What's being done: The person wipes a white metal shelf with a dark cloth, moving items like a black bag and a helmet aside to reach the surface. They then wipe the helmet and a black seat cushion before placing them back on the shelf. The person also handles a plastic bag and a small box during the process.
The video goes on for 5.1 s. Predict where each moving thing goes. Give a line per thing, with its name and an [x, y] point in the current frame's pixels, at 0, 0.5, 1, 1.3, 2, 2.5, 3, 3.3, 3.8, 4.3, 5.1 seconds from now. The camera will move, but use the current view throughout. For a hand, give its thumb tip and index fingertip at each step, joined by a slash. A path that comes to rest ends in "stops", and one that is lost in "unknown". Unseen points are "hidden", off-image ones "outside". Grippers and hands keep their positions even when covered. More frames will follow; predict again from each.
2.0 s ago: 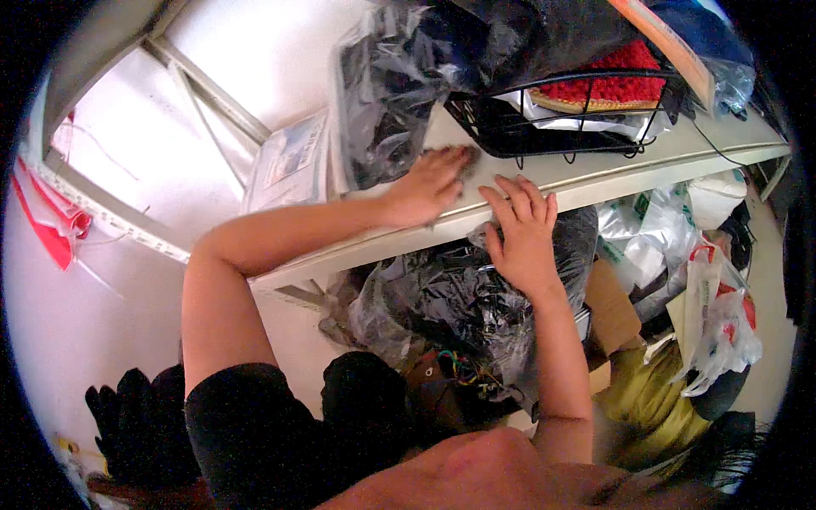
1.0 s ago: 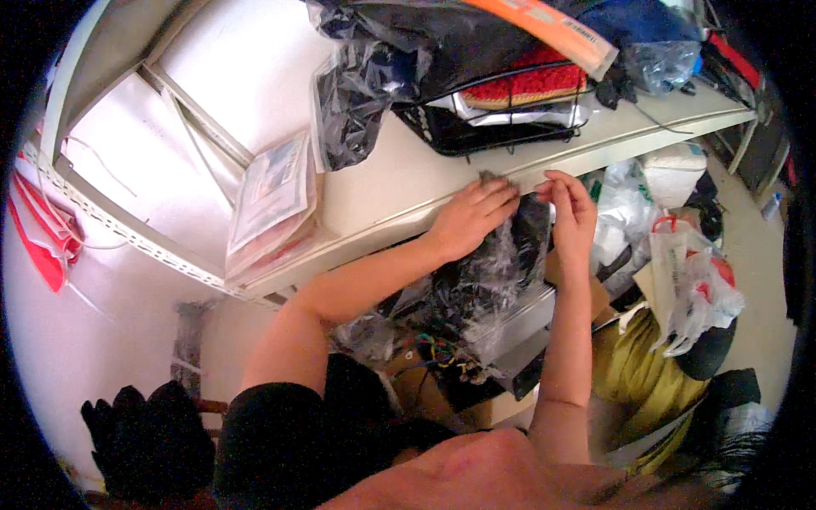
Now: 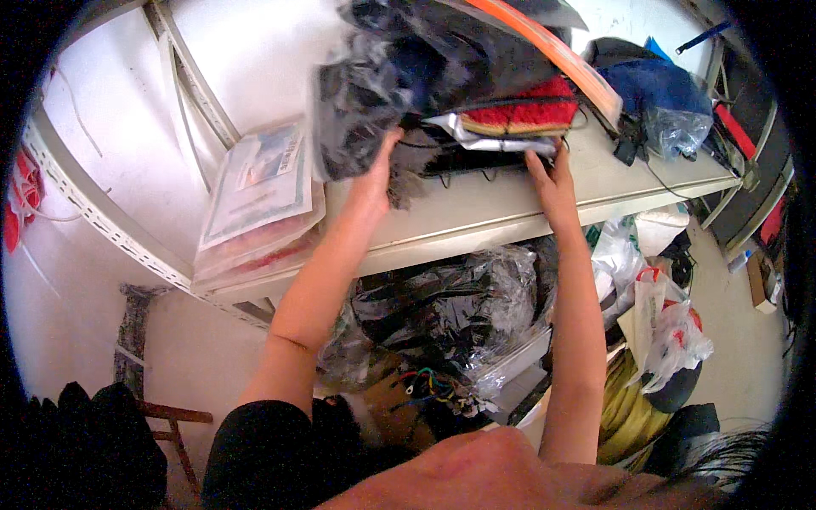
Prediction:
dark gray cloth: [404, 186] [382, 175] [493, 190] [608, 197] [588, 165] [567, 192] [572, 135] [627, 192] [650, 211] [627, 185] [596, 194]
black wire basket filled with bags and packages: [482, 117] [459, 105] [466, 98] stops
left hand: [393, 131]/[396, 132] [360, 133]/[376, 136] [488, 216]/[488, 186] [606, 211]/[612, 197] [587, 170]/[592, 158] [557, 201]/[566, 181] [573, 136]/[573, 126] [625, 197]/[631, 190] [645, 208]/[649, 204] [617, 192]/[626, 183] [574, 214]/[599, 201]
right hand: [530, 152]/[548, 135] [519, 157]/[547, 138] [550, 271]/[546, 254] [579, 287]/[573, 274] [628, 310]/[625, 297] [634, 313]/[632, 299] [632, 308]/[628, 295] [630, 302]/[626, 289] [632, 309]/[628, 296] [596, 313]/[590, 301] [596, 305]/[591, 293]

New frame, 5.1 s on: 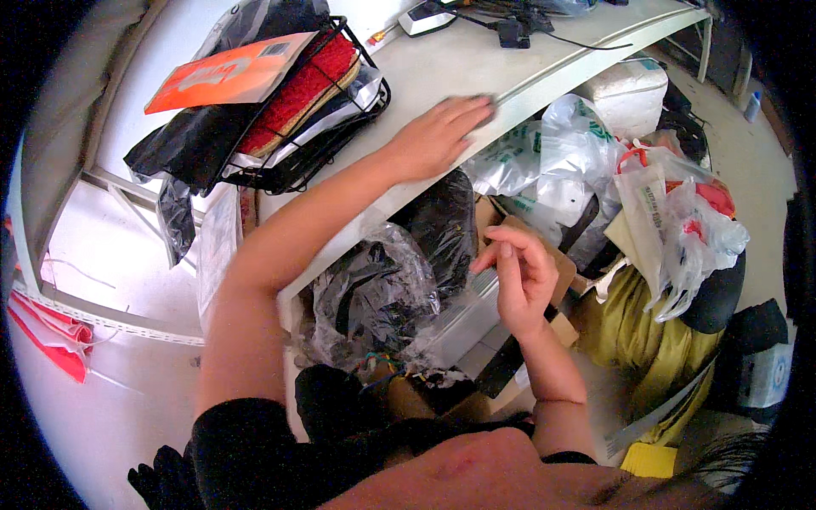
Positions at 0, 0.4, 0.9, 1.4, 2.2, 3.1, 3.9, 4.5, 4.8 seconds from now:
dark gray cloth: [482, 106] [413, 163] [388, 187] [406, 173] [367, 201] [361, 210] [422, 158] [399, 173] [405, 176]
left hand: [469, 141]/[489, 111] [386, 201]/[415, 171] [375, 226]/[399, 205] [394, 209]/[419, 187] [366, 227]/[375, 215] [366, 237]/[381, 216] [415, 194]/[426, 178] [404, 197]/[417, 179] [412, 194]/[426, 177]
right hand: [499, 245]/[486, 232] [410, 302]/[407, 277] [412, 304]/[411, 288] [410, 303]/[410, 286] [406, 304]/[409, 287] [409, 306]/[408, 287] stops

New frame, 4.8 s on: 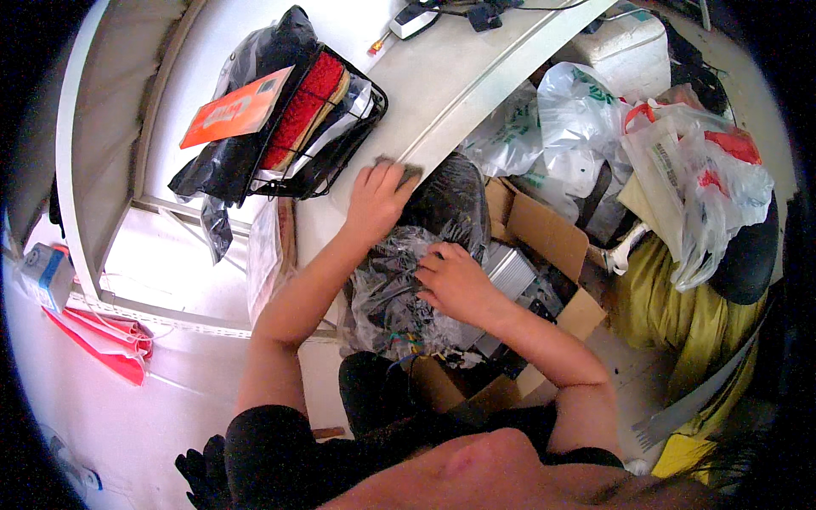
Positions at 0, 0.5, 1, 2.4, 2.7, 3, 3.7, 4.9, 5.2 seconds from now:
dark gray cloth: [400, 172] [442, 121] [415, 144] [480, 98] [461, 124] [517, 73] [517, 63] [433, 175] [503, 112]
left hand: [410, 187]/[420, 170] [436, 141]/[449, 128] [417, 171]/[425, 149] [358, 220]/[355, 188] [358, 221]/[355, 191] [359, 219]/[355, 188] [356, 224]/[350, 190] [366, 222]/[346, 179] [377, 232]/[354, 198]
right hand: [425, 296]/[422, 277] [426, 301]/[423, 281] [420, 288]/[418, 264] [470, 122]/[477, 108] [461, 145]/[466, 130] [509, 97]/[512, 88] [513, 80]/[525, 64] [443, 190]/[436, 177] [503, 132]/[498, 111]

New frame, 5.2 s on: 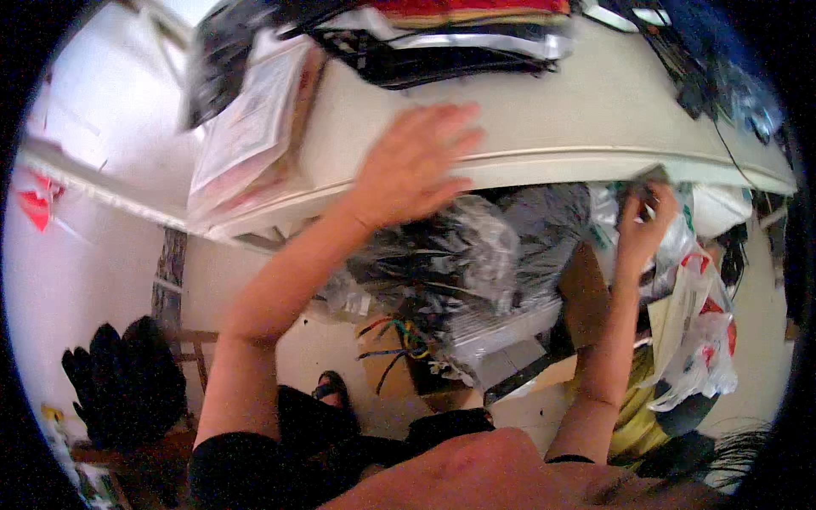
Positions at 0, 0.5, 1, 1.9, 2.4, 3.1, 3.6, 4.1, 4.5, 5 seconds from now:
dark gray cloth: [648, 185] [408, 160] [392, 154] [371, 156] [436, 143] [293, 206] [289, 209] [245, 221] [237, 226] [275, 290]
left hand: [462, 197]/[477, 146] [456, 326]/[449, 313] [376, 380]/[357, 364] [395, 390]/[383, 372] [403, 361]/[395, 347] [327, 384]/[320, 365] [245, 367]/[236, 351] [165, 344]/[171, 334] [143, 341]/[154, 335] [269, 301]/[261, 282]
right hand: [630, 195]/[646, 181] [429, 202]/[388, 169] [430, 201]/[385, 171] [410, 196]/[373, 171] [466, 192]/[429, 158] [318, 233]/[292, 229] [317, 236]/[285, 229] [265, 237]/[241, 235] [257, 244]/[237, 243] [288, 299]/[276, 284]

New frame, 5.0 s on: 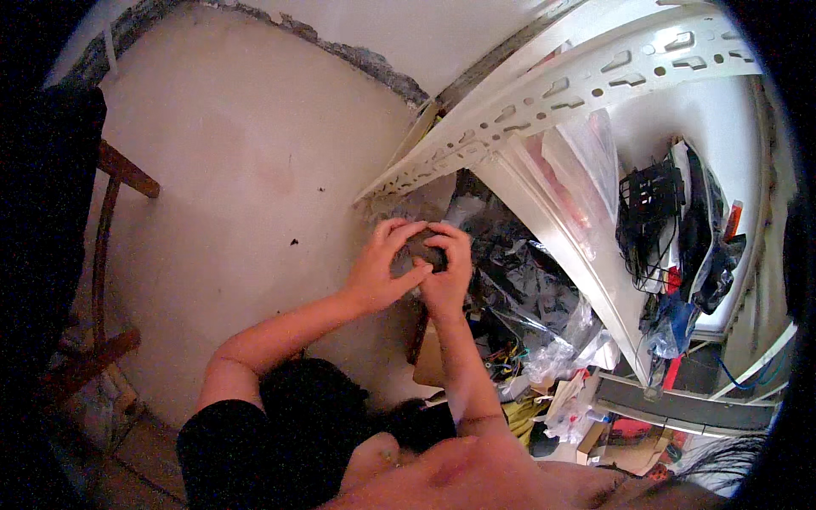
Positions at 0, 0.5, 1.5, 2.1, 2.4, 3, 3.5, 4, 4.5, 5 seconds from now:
dark gray cloth: [428, 249] [450, 150] [458, 160] [458, 154] [391, 185] [402, 180] [392, 163] [415, 142] [489, 254] [471, 298]
left hand: [426, 261]/[422, 227] [437, 166]/[434, 133] [450, 171]/[451, 147] [447, 173]/[462, 153] [388, 200]/[396, 181] [389, 201]/[399, 187] [393, 165]/[387, 144] [420, 140]/[416, 108] [495, 241]/[498, 215] [481, 270]/[486, 275]
right hand: [415, 259]/[427, 239] [421, 276]/[432, 251] [412, 285]/[411, 268] [415, 285]/[414, 269] [413, 282]/[410, 270] [407, 285]/[404, 274] [398, 293]/[397, 274] [429, 351]/[428, 337] [436, 342]/[437, 325] [432, 346]/[427, 334]

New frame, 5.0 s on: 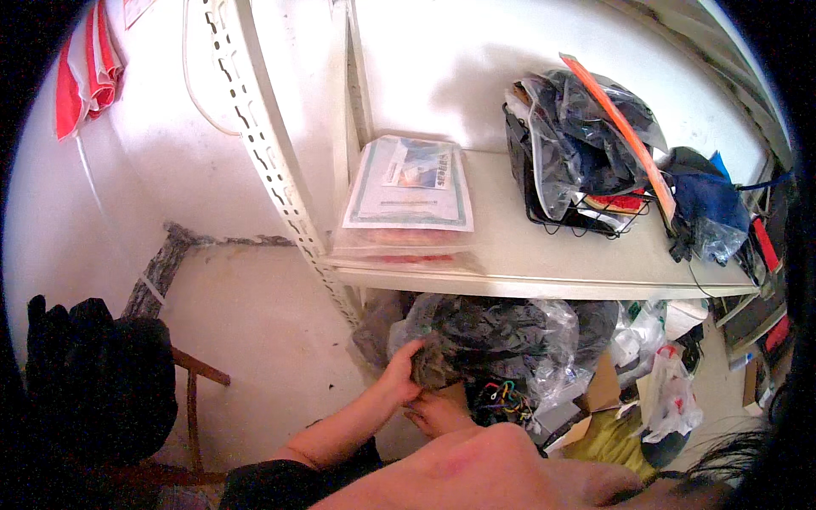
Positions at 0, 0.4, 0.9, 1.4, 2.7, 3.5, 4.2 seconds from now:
dark gray cloth: [433, 365] [437, 372] [451, 371] [455, 350] [452, 356] [463, 355] [521, 276]
left hand: [424, 341]/[439, 341] [432, 352]/[446, 353] [450, 361]/[452, 346] [448, 364]/[454, 334] [445, 344]/[441, 333] [453, 348]/[446, 334] [463, 355]/[470, 339]
right hand: [412, 415]/[408, 407] [419, 401]/[417, 394] [426, 410]/[426, 404] [459, 358]/[470, 345] [459, 351]/[454, 347] [481, 346]/[475, 336] [515, 305]/[525, 277]

